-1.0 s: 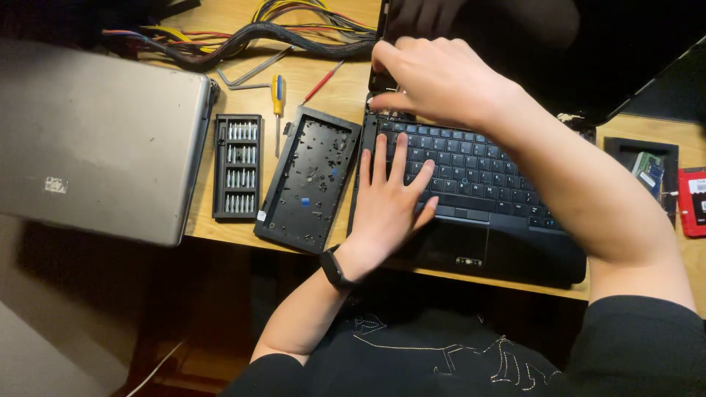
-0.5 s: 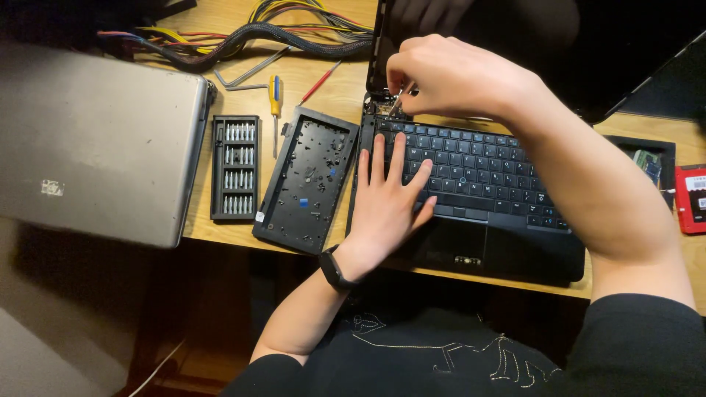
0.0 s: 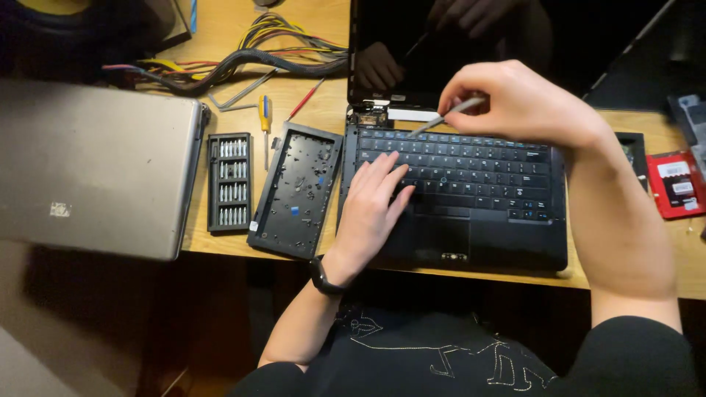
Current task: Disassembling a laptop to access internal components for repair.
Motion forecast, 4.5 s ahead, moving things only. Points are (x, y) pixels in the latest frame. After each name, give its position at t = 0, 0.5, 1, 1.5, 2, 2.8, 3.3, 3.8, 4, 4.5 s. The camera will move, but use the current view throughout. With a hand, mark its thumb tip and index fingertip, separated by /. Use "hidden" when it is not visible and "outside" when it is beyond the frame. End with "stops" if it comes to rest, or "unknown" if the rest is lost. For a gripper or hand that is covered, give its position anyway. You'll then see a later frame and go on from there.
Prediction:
silver precision screwdriver: (450, 114) (510, 186) (510, 195) (492, 198) (482, 199) (519, 175) (522, 215) (547, 148) stops
left hand: (410, 191)/(403, 163) (443, 204)/(443, 175) (446, 204)/(450, 190) (361, 177)/(360, 172) (284, 156)/(278, 151) (371, 158)/(366, 134) (373, 136)/(365, 119) stops
right hand: (450, 122)/(443, 108) (515, 192)/(512, 182) (514, 199)/(514, 191) (499, 205)/(498, 198) (488, 203)/(488, 198) (519, 183)/(512, 164) (532, 219)/(523, 212) (545, 155)/(549, 133) (541, 157)/(545, 137) (536, 161)/(546, 145)

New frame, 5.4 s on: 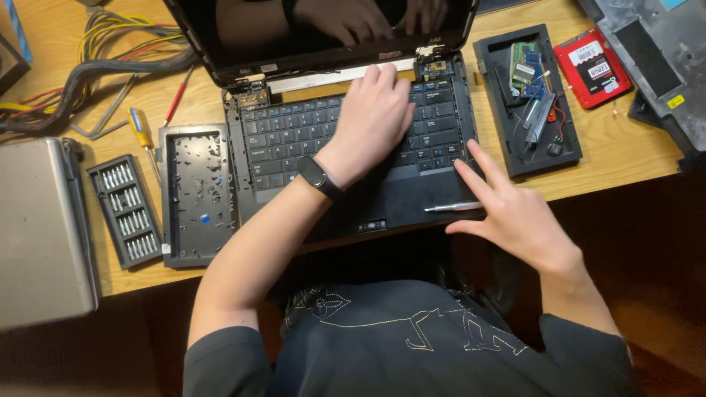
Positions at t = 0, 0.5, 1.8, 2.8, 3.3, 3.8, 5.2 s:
silver precision screwdriver: (466, 206) (473, 201) (475, 203) (472, 195) (473, 193) (484, 185) (472, 90)
left hand: (408, 107)/(396, 93) (424, 94)/(415, 93) (438, 74)/(426, 64) (353, 89)/(340, 88) (334, 75)/(317, 85) (330, 88)/(322, 91) (355, 92)/(324, 101)
right hand: (451, 229)/(462, 162) (453, 222)/(469, 150) (453, 222)/(467, 152) (452, 217)/(467, 146) (452, 216)/(467, 144) (458, 196)/(461, 136) (450, 100)/(458, 93)

